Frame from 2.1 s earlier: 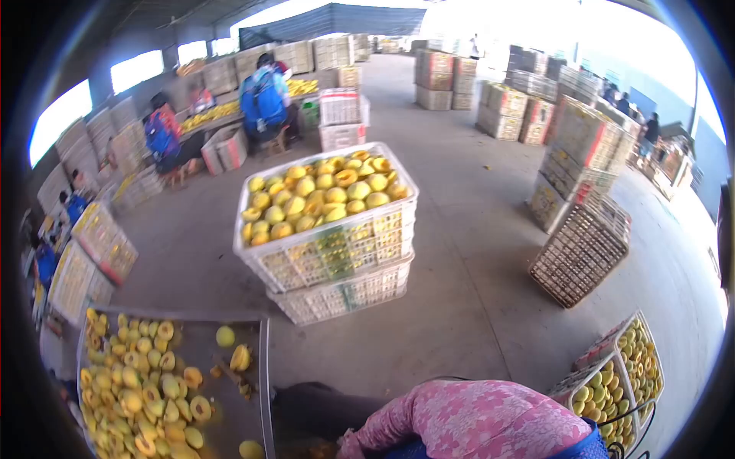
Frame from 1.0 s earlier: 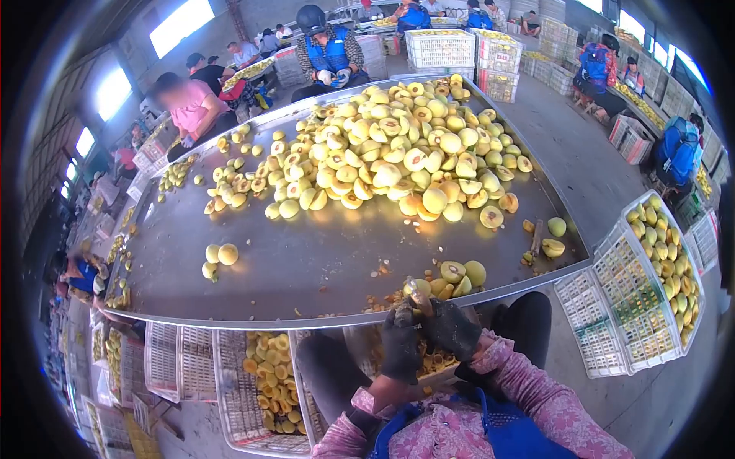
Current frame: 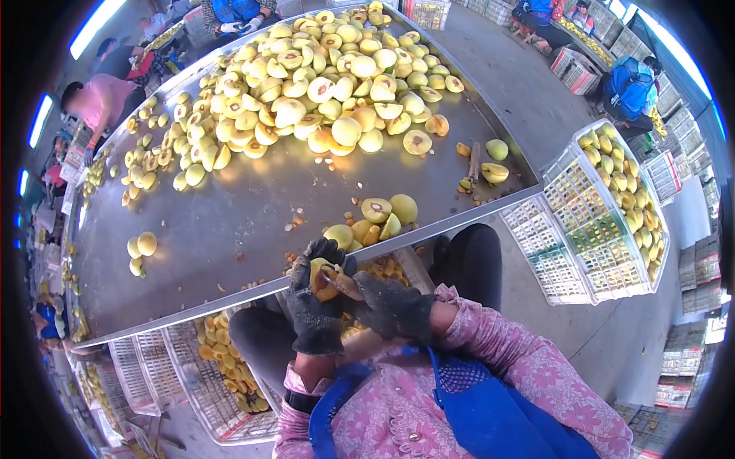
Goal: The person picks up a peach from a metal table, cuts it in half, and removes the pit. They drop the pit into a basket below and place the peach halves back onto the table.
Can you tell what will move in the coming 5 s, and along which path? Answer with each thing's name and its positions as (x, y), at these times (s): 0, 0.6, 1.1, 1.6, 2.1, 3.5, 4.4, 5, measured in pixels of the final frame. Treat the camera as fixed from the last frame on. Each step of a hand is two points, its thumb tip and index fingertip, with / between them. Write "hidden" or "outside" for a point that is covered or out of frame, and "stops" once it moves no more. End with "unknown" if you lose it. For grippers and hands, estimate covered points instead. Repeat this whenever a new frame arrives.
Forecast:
wooden-handled pitting knife: (342, 282) (343, 288) (333, 293) (323, 300) (328, 304) (325, 315) hidden hidden
yellow peach half: (323, 279) (327, 282) (321, 290) (312, 295) (308, 299) (313, 306) (306, 303) (302, 301)
left hand: (302, 262)/(320, 244) (318, 263)/(334, 253) (314, 279)/(318, 265) (331, 304)/(329, 281) (298, 288)/(311, 270) (322, 304)/(318, 290) (310, 304)/(305, 289) (295, 299)/(298, 285)
right hand: (342, 297)/(331, 286) (340, 295)/(337, 303) (352, 323)/(322, 295) (323, 313)/(322, 312) (318, 306)/(326, 319) (328, 328)/(327, 324) (333, 332)/(324, 321) (322, 332)/(324, 337)

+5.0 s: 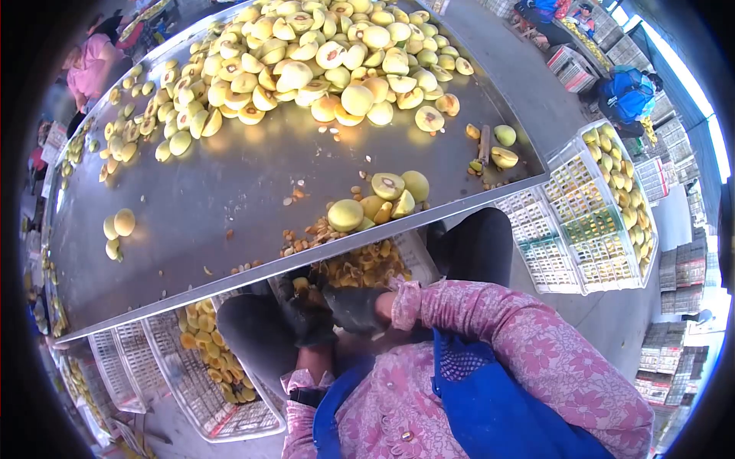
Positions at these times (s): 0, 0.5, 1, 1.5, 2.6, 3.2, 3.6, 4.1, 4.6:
yellow peach half: (301, 285) (296, 289) (316, 290) (312, 291) hidden (311, 282) (194, 380) hidden hidden
left hand: (295, 283)/(296, 266) (299, 311)/(302, 294) (314, 282)/(314, 267) (298, 284)/(304, 270) (305, 279)/(310, 267) (311, 270)/(308, 259) (175, 379)/(177, 358) (268, 384)/(266, 383) (187, 353)/(183, 344)
right hand: (321, 319)/(322, 323) (328, 323)/(321, 313) (347, 308)/(337, 295) (334, 315)/(326, 299) (325, 310)/(327, 305) (373, 267)/(376, 275) (366, 263)/(363, 266) (390, 290)/(405, 288) (357, 288)/(354, 269)

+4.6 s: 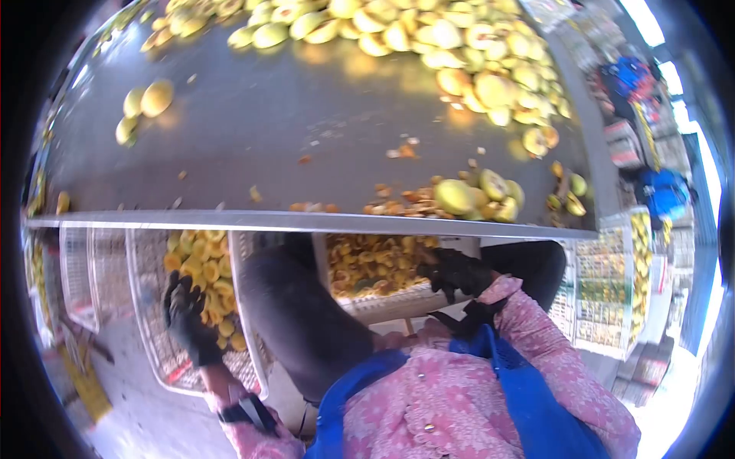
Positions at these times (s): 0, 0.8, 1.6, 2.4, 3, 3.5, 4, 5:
wooden-handled pitting knife: hidden (440, 290) (574, 266) (564, 253) (571, 251) (547, 275) (493, 283) (481, 298)
peach half with red pit: (494, 185) (494, 185) (494, 185) (494, 185) (496, 184) (475, 236) (479, 269) (465, 277)
left hand: (182, 291)/(178, 276) (413, 272)/(416, 253) (358, 241)/(354, 227) (466, 272)/(461, 257) (509, 194)/(504, 177) (497, 248)/(501, 221) (489, 246)/(499, 225) (478, 288)/(484, 257)
right hand: (425, 275)/(418, 253) (445, 318)/(434, 305) (568, 287)/(555, 276) (565, 278)/(551, 261) (568, 283)/(563, 262) (538, 332)/(536, 306) (488, 325)/(480, 303) (484, 320)/(460, 312)

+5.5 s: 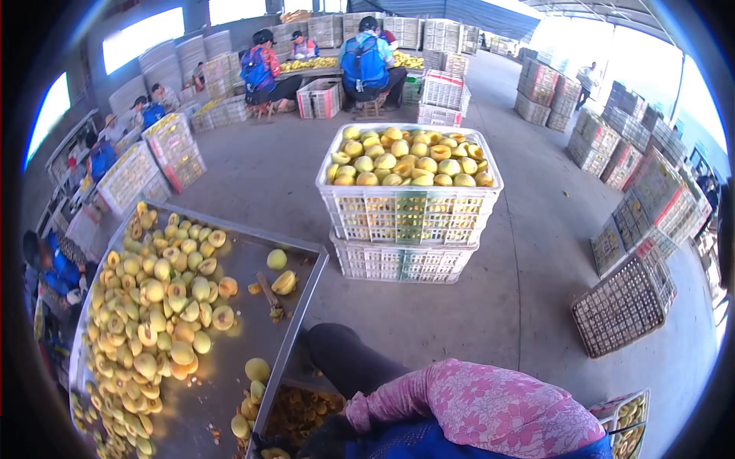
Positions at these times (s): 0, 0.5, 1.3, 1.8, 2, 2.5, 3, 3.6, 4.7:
wooden-handled pitting knife: hidden hidden (326, 457) (310, 450) (318, 453) (319, 455) (283, 433) (258, 425) (298, 452)
pale yellow peach half: (181, 353) (181, 353) (177, 375) (189, 395) (206, 363) (267, 300) stops
greenish-yellow peach half: (257, 369) (257, 369) (257, 369) (257, 369) (257, 369) (260, 363) (225, 409) (250, 428) outside
left hand: (250, 437)/(243, 427) outside (169, 371)/(167, 361) (174, 391)/(189, 377) (195, 354)/(200, 349) (267, 370)/(252, 350) (196, 406)/(214, 386) (240, 417)/(240, 404) outside
right hand: outside (329, 458)/(332, 455) outside/(332, 455) (330, 457)/(315, 452) (329, 455)/(328, 454) (322, 453)/outside (307, 449)/(292, 445) (283, 444)/(246, 431) outside

